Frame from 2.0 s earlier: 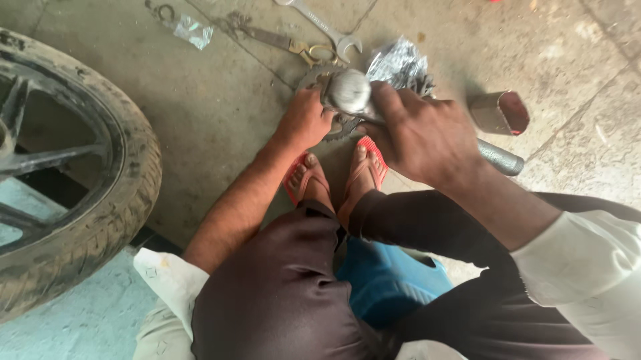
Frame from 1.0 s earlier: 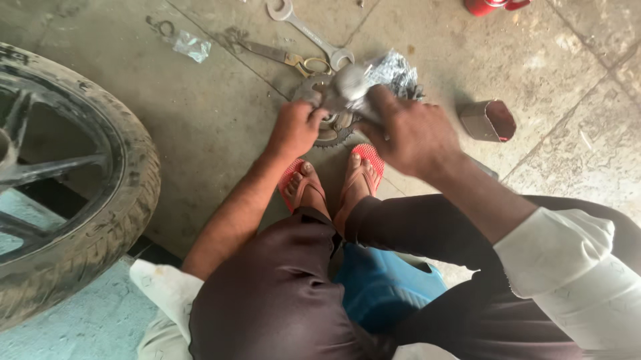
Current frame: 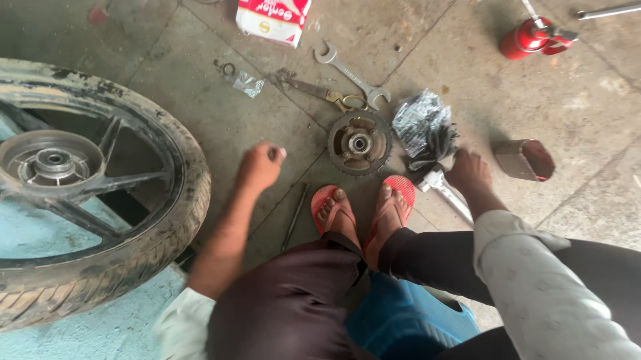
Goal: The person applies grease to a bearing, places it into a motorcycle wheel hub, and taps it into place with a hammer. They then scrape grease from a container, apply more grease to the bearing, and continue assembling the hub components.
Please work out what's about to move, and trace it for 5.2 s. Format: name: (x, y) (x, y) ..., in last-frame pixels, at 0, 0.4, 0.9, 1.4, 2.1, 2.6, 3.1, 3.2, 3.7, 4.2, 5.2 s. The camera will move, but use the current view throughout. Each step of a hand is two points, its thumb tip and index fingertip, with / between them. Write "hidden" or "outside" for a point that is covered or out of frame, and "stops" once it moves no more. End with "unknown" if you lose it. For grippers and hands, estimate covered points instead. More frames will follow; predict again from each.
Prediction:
dirty grey rag: (438, 145) (422, 164) (437, 147) (423, 156) (559, 131) outside hidden hidden hidden hidden hidden
small bearing ring: hidden hidden outside outside hidden hidden (375, 120) (361, 101) (294, 138) (324, 141) (283, 138)
left hand: (285, 152)/(277, 154) (323, 205)/(314, 185) (340, 195)/(325, 168) (343, 189)/(329, 164) (351, 129)/(335, 127) (336, 114)/(354, 109) (373, 110)/(386, 87) (352, 106)/(370, 80) (260, 156)/(298, 148) (334, 198)/(327, 149) (257, 166)/(287, 136)
right hand: (443, 176)/(457, 160) (425, 139)/(441, 143) (408, 61)/(410, 52) (430, 143)/(438, 143) (512, 80)/(506, 65) (576, 96)/(549, 89) (496, 140)/(498, 79) (489, 132)/(491, 91) (387, 178)/(394, 157) (361, 168)/(343, 164) (414, 135)/(409, 129)

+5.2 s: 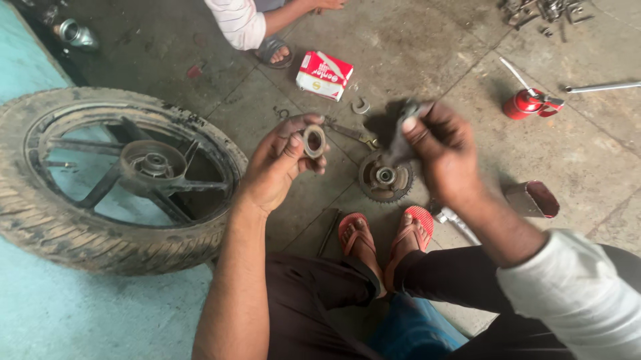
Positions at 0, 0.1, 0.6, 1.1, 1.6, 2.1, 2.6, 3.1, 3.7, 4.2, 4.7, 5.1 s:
dirty grey rag: (403, 135) (384, 147) (364, 178) (371, 152) (379, 181) (380, 172) (406, 166) (428, 112) (396, 151) (395, 175) (476, 143) (476, 143)
small bearing ring: (314, 141) (323, 145) (356, 150) (357, 149) (358, 148) (359, 147) (377, 143) (361, 152) (374, 137) (366, 145) (343, 136) (337, 132)
flat hacksaw blade scraper: outside outside outside outside outside outside outside outside outside outside outside (378, 87)
left hand: (297, 137)/(318, 126) (313, 137)/(325, 128) (350, 139)/(344, 144) (348, 137)/(351, 153) (354, 138)/(352, 148) (357, 136)/(355, 144) (373, 164)/(377, 127) (341, 146)/(367, 151) (364, 149)/(372, 141) (356, 145)/(368, 135) (329, 129)/(337, 132) (314, 126)/(334, 135)
right hand: (402, 124)/(399, 122) (387, 138)/(386, 135) (353, 168)/(348, 170) (380, 170)/(368, 159) (357, 175)/(353, 170) (364, 165)/(355, 165) (379, 155)/(375, 158) (399, 134)/(397, 133) (372, 151)/(384, 151) (363, 166)/(370, 160) (407, 79)/(414, 46) (374, 83)/(366, 95)

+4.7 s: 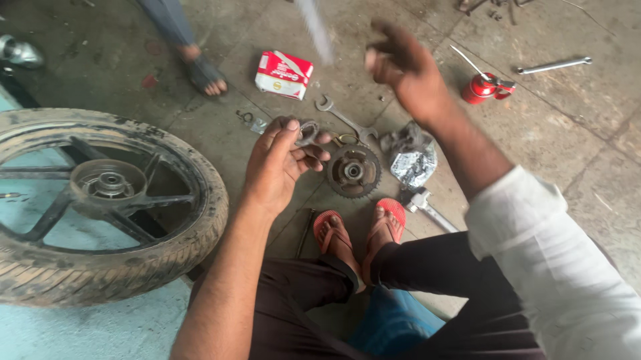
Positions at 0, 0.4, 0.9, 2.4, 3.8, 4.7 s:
flat hacksaw blade scraper: (316, 28) (338, 75) (417, 153) (405, 145) (388, 153) (383, 150)
left hand: (292, 126)/(302, 128) (275, 125)/(297, 132) (293, 137)/(303, 107) (318, 145)/(312, 106) (309, 156)/(306, 121) (314, 152)/(295, 125)
right hand: (366, 66)/(370, 32) (333, 74)/(328, 87) (387, 160)/(383, 148) (386, 148)/(364, 127) (360, 160)/(348, 133) (378, 157)/(351, 141)

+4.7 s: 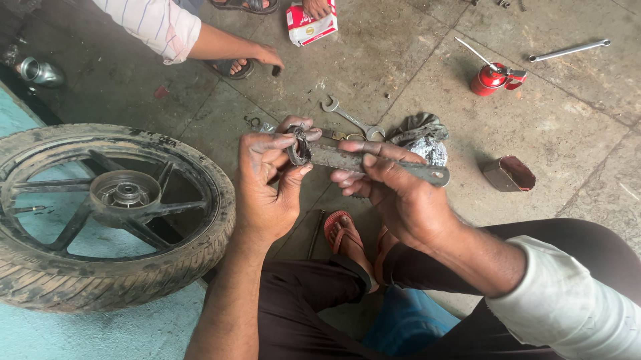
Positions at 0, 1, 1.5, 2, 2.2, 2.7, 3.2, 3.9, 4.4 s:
small bearing ring: (297, 145) (298, 151) (302, 151) (299, 149) (299, 148) (308, 141) (311, 148) (297, 146) (293, 152)
left hand: (310, 162)/(289, 137) (289, 157)/(298, 129) (301, 161)/(306, 132) (304, 161)/(295, 128) (304, 160)/(289, 128) (314, 163)/(294, 122) (319, 166)/(311, 127) (308, 161)/(295, 123) (310, 169)/(286, 133)
right hand: (374, 165)/(348, 149) (349, 171)/(335, 147) (357, 168)/(341, 147) (367, 164)/(345, 148) (372, 165)/(345, 148) (366, 154)/(345, 142) (354, 164)/(339, 145) (365, 159)/(342, 145) (370, 161)/(345, 150)

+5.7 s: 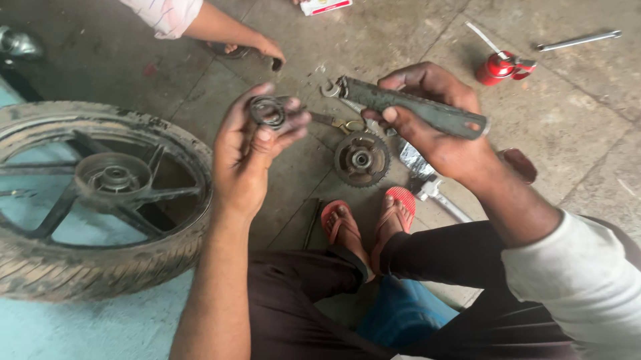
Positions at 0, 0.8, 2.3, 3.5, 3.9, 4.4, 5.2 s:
small bearing ring: (266, 112) (302, 121) (301, 144) (313, 144) (299, 134) (294, 125) (309, 141)
flat hacksaw blade scraper: (413, 107) (389, 145) (384, 146) (358, 175) (391, 124) (429, 67) (395, 146)
left hand: (269, 130)/(267, 90) (309, 139)/(293, 96) (274, 119)/(321, 164) (299, 141)/(330, 141) (275, 134)/(307, 129) (276, 129)/(306, 125) (295, 143)/(320, 135)
right hand: (391, 110)/(391, 85) (368, 148)/(367, 122) (367, 148)/(361, 130) (344, 188)/(331, 161) (368, 161)/(364, 131) (405, 82)/(398, 71) (372, 148)/(358, 134)

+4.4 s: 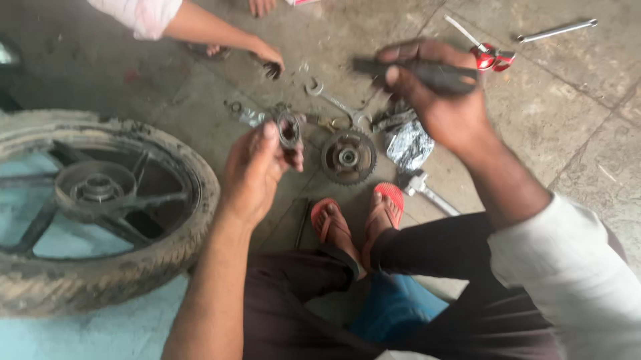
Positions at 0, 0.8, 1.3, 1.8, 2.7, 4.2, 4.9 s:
small bearing ring: (287, 131) (302, 146) (302, 147) (299, 141) (311, 137) (285, 119) (280, 146)
flat hacksaw blade scraper: (416, 73) (384, 149) (386, 142) (388, 136) (411, 109) hidden (454, 66)
left hand: (270, 135)/(300, 131) (288, 148)/(312, 140) (280, 146)/(315, 142) (286, 150)/(310, 128) (299, 146)/(319, 129) (271, 135)/(282, 132) (262, 148)/(285, 149)
right hand: (393, 88)/(386, 77) (362, 151)/(349, 138) (372, 160)/(360, 146) (380, 133)/(362, 125) (384, 104)/(376, 88) (465, 92)/(471, 85) (498, 191)/(498, 182)

